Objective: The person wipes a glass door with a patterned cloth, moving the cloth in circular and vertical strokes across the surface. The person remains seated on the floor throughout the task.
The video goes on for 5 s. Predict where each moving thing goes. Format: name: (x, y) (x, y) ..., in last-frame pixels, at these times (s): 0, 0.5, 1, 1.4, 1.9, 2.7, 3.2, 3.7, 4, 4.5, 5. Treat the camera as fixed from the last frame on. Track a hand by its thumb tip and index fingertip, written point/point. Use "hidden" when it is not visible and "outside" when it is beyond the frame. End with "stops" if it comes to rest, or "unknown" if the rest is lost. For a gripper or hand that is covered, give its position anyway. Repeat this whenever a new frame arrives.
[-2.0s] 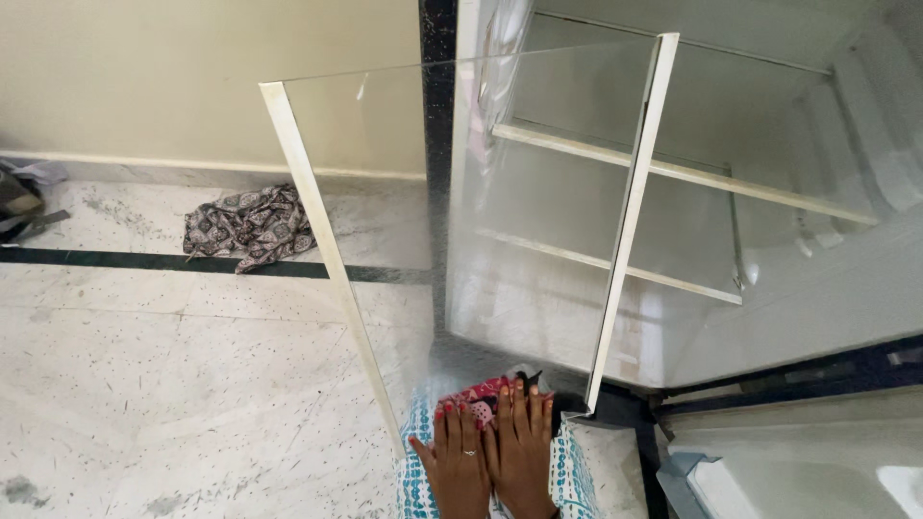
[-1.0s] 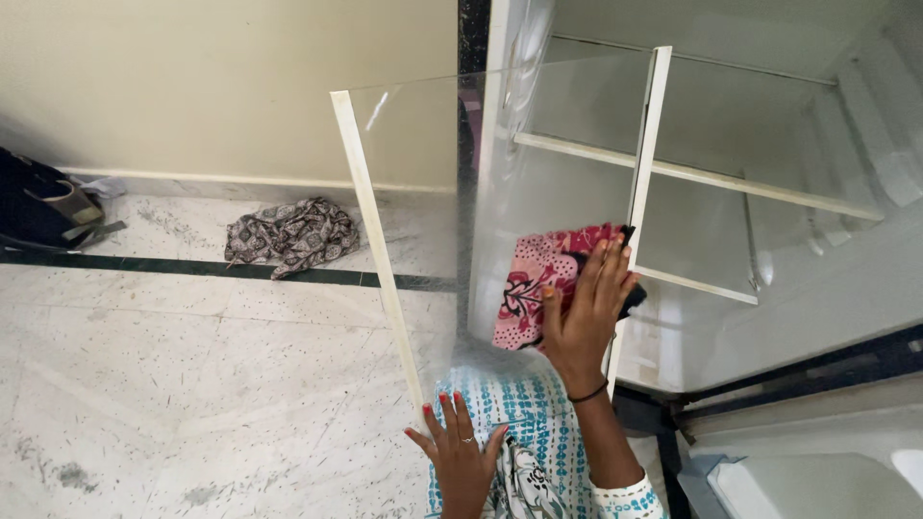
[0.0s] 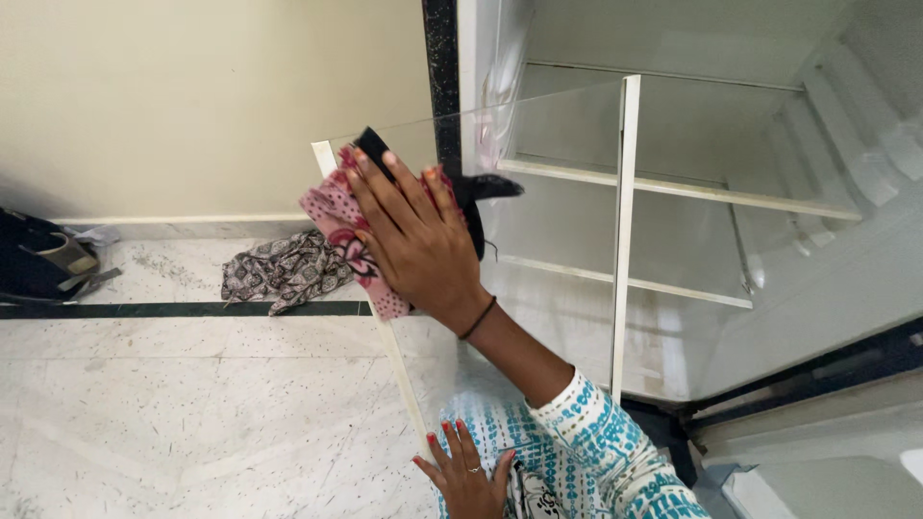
glass fridge shelf with white trim: (498, 271) (491, 271) (496, 271) (491, 272) (494, 268) (493, 260) (497, 254) (497, 253) (492, 262) (482, 255) (474, 248)
pink patterned cloth: (392, 223) (481, 173) (575, 234) (540, 373) (542, 399) (550, 397) (530, 390) (531, 399) (536, 307) (531, 146) (541, 265)
right hand: (363, 235)/(356, 177) (448, 179)/(478, 110) (553, 229)/(599, 183) (536, 381)/(559, 341) (563, 398)/(561, 385) (516, 423)/(537, 386) (506, 417)/(508, 379) (499, 410)/(518, 378) (501, 322)/(517, 284) (485, 152)/(524, 90) (506, 281)/(547, 239)

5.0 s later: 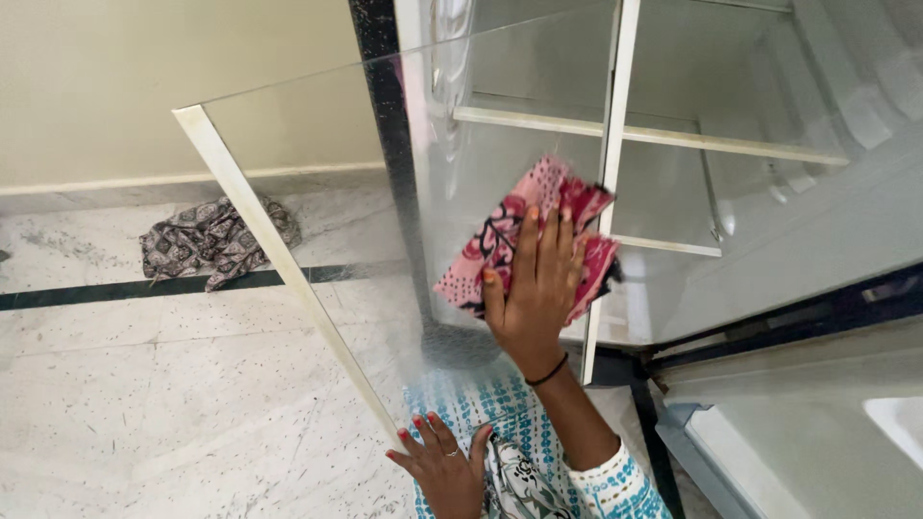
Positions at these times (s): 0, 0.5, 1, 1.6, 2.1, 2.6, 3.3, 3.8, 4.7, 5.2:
glass fridge shelf with white trim: (444, 219) (435, 216) (429, 209) (422, 211) (433, 208) (453, 222) (458, 226) (467, 230) (460, 210) (458, 228)
pink patterned cloth: (528, 245) (546, 360) (498, 350) (503, 120) (506, 239) (495, 385) (494, 167) (339, 159) (482, 397) (547, 231)
left hand: (490, 429)/(428, 418) (492, 430)/(430, 416) (490, 433)/(429, 417) (491, 436)/(427, 424) (487, 427)/(424, 412) (473, 445)/(426, 412) (487, 442)/(395, 438) (490, 433)/(397, 430) (475, 435)/(391, 435) (489, 442)/(415, 426)
right hand: (488, 267)/(533, 214) (515, 379)/(556, 340) (459, 374)/(466, 329) (450, 110)/(472, 51) (458, 264)/(485, 208) (460, 412)/(473, 373) (444, 184)/(489, 112) (279, 205)/(266, 116) (460, 430)/(454, 396) (498, 257)/(543, 196)

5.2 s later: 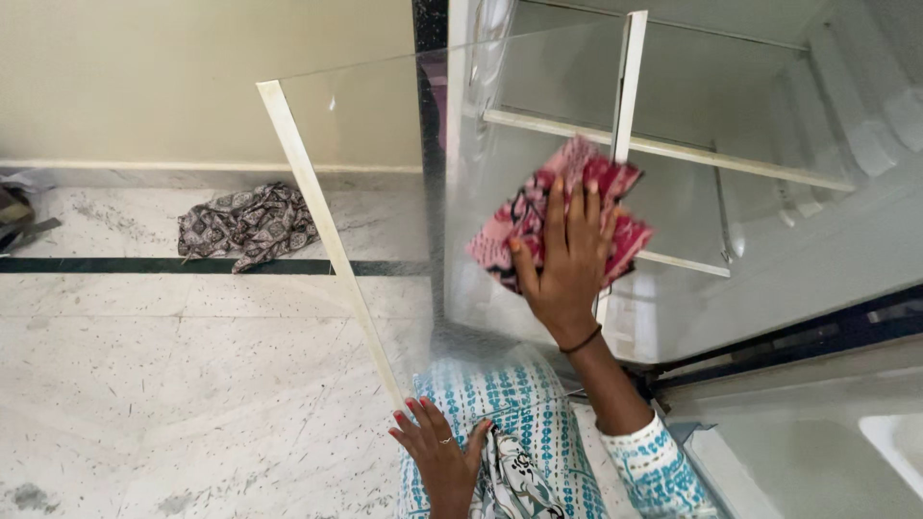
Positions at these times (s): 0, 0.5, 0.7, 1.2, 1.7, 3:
glass fridge shelf with white trim: (476, 219) (462, 222) (457, 223) (463, 225) (460, 219) (457, 218)
pink patterned cloth: (560, 219) (564, 84) (564, 151) (559, 335) (537, 381) (525, 213)
right hand: (512, 241)/(559, 186) (510, 102)/(579, 30) (516, 172)/(578, 114) (523, 347)/(571, 309) (488, 404)/(519, 362) (474, 241)/(506, 185)

